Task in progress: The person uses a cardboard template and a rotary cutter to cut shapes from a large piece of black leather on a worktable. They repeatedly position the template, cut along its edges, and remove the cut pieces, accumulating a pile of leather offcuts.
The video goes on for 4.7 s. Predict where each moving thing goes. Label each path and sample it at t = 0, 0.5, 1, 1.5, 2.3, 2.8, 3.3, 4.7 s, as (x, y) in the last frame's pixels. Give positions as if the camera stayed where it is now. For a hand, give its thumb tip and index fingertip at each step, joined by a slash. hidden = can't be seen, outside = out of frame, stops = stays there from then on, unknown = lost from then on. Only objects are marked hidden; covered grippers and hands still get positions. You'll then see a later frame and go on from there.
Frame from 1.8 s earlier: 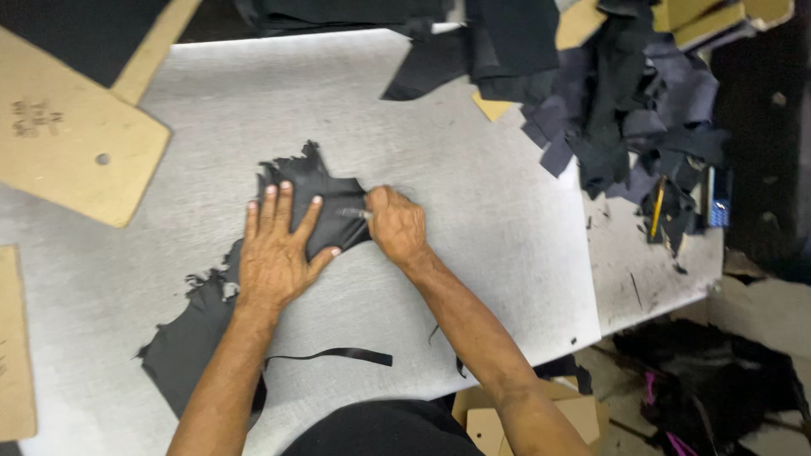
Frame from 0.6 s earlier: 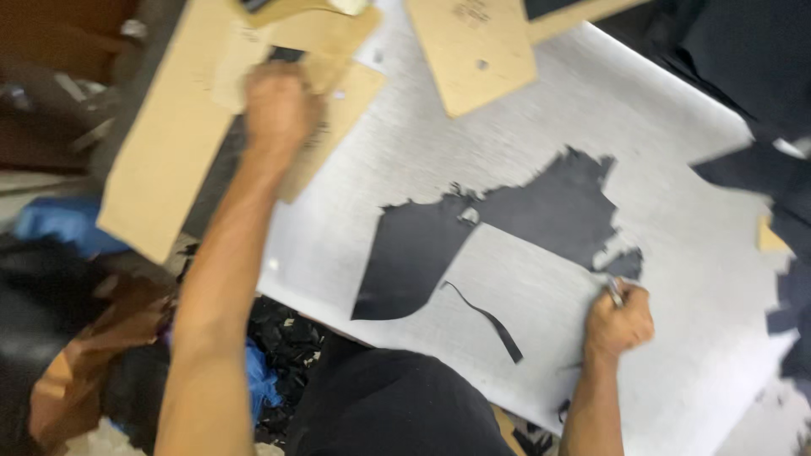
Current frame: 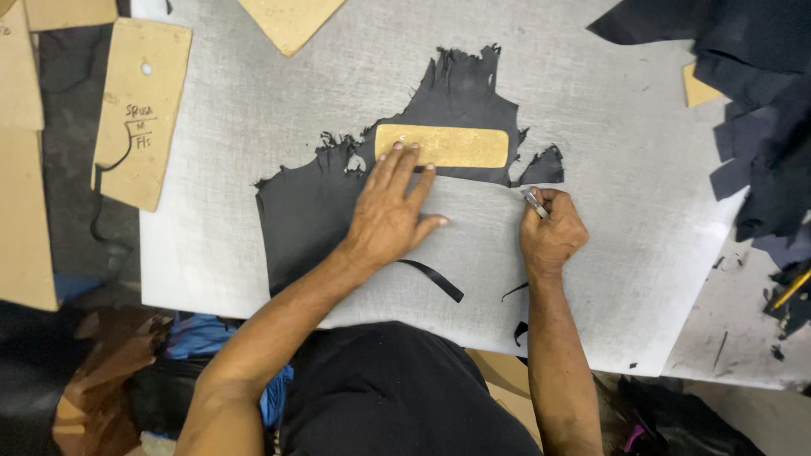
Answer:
silver cutting knife: (535, 204) (464, 145) (508, 155) (513, 182) (488, 203) (472, 216) (478, 202) (336, 114)
small rounded rectangular cardboard template: (442, 146) (450, 158) (457, 164) (445, 168) (433, 199) (426, 130) outside outside
ragged black leather scrap: (374, 177) (374, 177) (374, 177) (374, 177) (374, 177) (374, 177) (403, 193) (312, 201)
rectangular black leather strip: hidden hidden hidden hidden hidden (423, 194) (446, 195) (695, 182)
left hand: (444, 217)/(429, 157) (470, 230)/(456, 164) (467, 229)/(454, 174) (469, 207)/(492, 162) (452, 188)/(453, 190) (392, 148)/(414, 132) (444, 147)/(429, 132) (302, 254)/(284, 253)
right hand: (538, 190)/(545, 201) (485, 154)/(473, 138) (527, 170)/(510, 152) (507, 190)/(513, 181) (379, 203)/(386, 200) (453, 222)/(469, 216) (477, 206)/(489, 208) (341, 146)/(350, 111)

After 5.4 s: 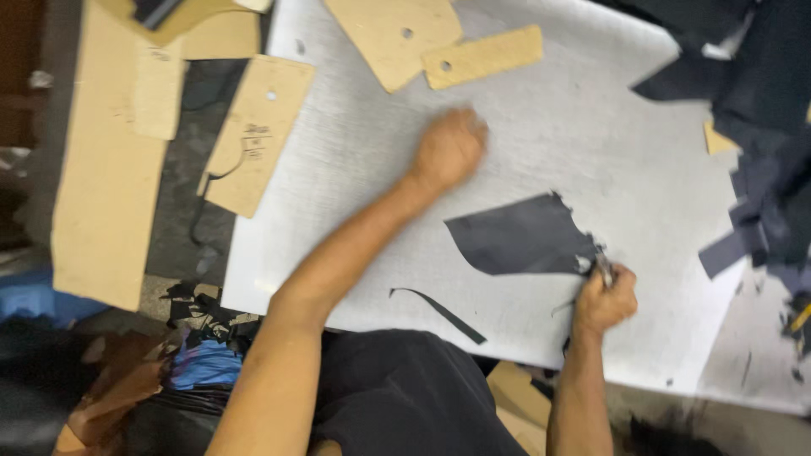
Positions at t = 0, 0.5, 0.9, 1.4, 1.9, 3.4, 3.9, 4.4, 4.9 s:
silver cutting knife: (604, 270) (611, 260) (600, 252) (484, 186) (592, 215) (453, 234) (526, 247) (531, 247) (456, 221)
small rounded rectangular cardboard template: (483, 57) (512, 146) (531, 203) (524, 208) (521, 213) (507, 205) (510, 216) (500, 212) (502, 212)
right hand: (605, 258)/(614, 267) (605, 248)/(606, 256) (591, 247)/(598, 249) (507, 200)/(499, 183) (604, 226)/(596, 210) (450, 246)/(453, 236) (520, 256)/(533, 232) (524, 254)/(537, 229) (469, 228)/(457, 216)

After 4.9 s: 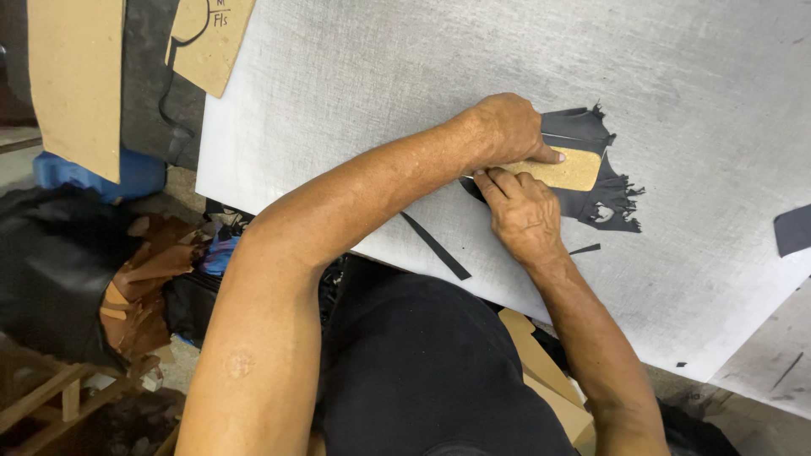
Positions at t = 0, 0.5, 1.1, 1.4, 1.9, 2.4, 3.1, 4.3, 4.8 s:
silver cutting knife: (479, 175) (615, 186) (629, 150) outside outside (619, 193) (493, 377) (430, 317) (419, 210)
small rounded rectangular cardboard template: (542, 165) (524, 152) outside stops
ragged black leather scrap: (570, 196) (570, 196) (570, 196) (570, 196) (570, 196) (579, 160) hidden hidden hidden
rectangular black leather strip: hidden hidden (704, 139) outside outside hidden hidden hidden hidden
left hand: (490, 149)/(557, 159) (480, 141)/(544, 147) (589, 141)/(624, 86) outside outside (578, 102)/(571, 70) (468, 221)/(483, 176) (545, 282)/(576, 224) unknown
right hand: (494, 184)/(481, 169) (645, 190)/(617, 180) (631, 147)/(639, 142) outside outside (619, 191)/(640, 180) (485, 391)/(492, 387) (430, 330)/(431, 317) (413, 208)/(422, 202)

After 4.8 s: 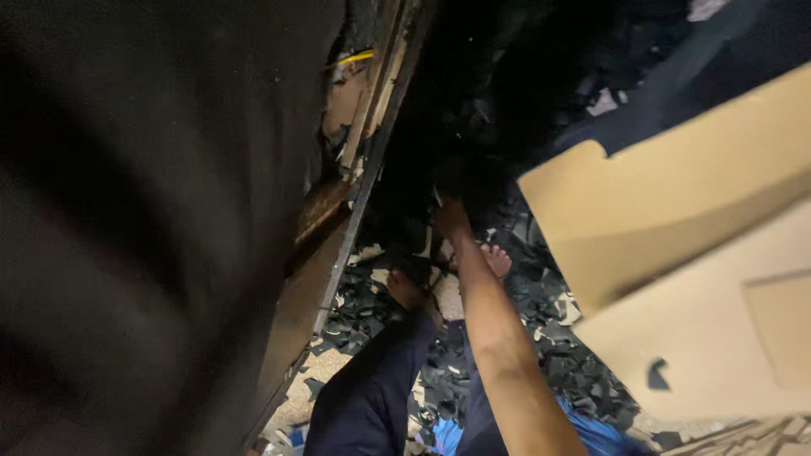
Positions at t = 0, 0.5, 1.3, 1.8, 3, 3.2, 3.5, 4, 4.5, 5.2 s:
silver cutting knife: (438, 198) (429, 271) hidden hidden outside hidden hidden hidden hidden hidden
large black leather sheet: hidden (494, 258) outside outside (123, 440) (220, 451) outside outside outside (37, 248)
right hand: (426, 208)/(434, 188) (494, 293)/(492, 286) unknown

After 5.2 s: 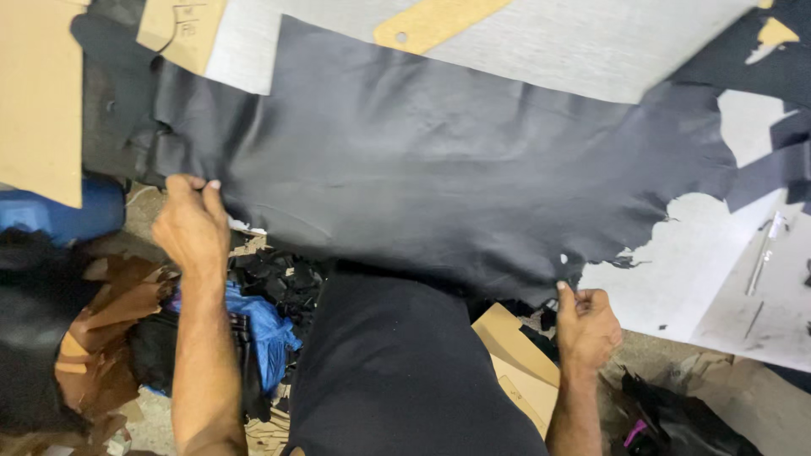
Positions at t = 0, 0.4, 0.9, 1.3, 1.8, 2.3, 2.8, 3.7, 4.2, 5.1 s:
large black leather sheet: (437, 158) (435, 139) (467, 121) stops
left hand: (215, 182)/(200, 185) (463, 177)/(464, 125) (518, 148)/(497, 58) (514, 122)/(504, 55) (571, 242)/(594, 158) (524, 139)/(539, 64) (505, 58)/outside (475, 30)/outside (488, 25)/outside (477, 27)/outside
right hand: (561, 289)/(574, 304) (416, 225)/(421, 175) (578, 122)/(619, 72) (595, 120)/(646, 73) (641, 82)/(710, 52) (676, 112)/(733, 80) outside outside outside outside

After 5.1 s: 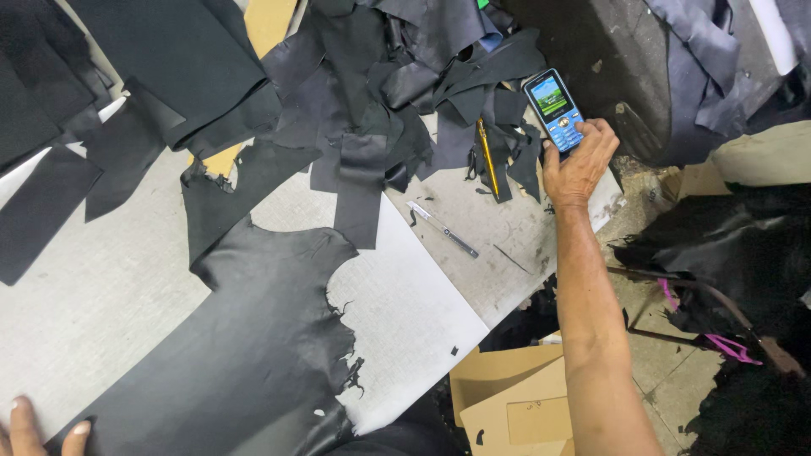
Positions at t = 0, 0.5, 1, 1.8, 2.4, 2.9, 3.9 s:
large black leather sheet: (209, 374) (209, 374) (209, 374) (209, 374) (209, 374) (225, 406) (237, 354)
left hand: (84, 402)/(25, 389) (97, 406)/(34, 392) (201, 372)/(117, 361) (203, 417)/(157, 386) (199, 421)/(176, 387) (186, 376)/(142, 351) (244, 447)/(196, 410)
right hand: (548, 144)/(581, 124) (544, 136)/(570, 118) (469, 215)/(471, 209) (189, 325)/(175, 272) (182, 305)/(156, 271) (209, 269)/(200, 242) (204, 256)/(211, 201)

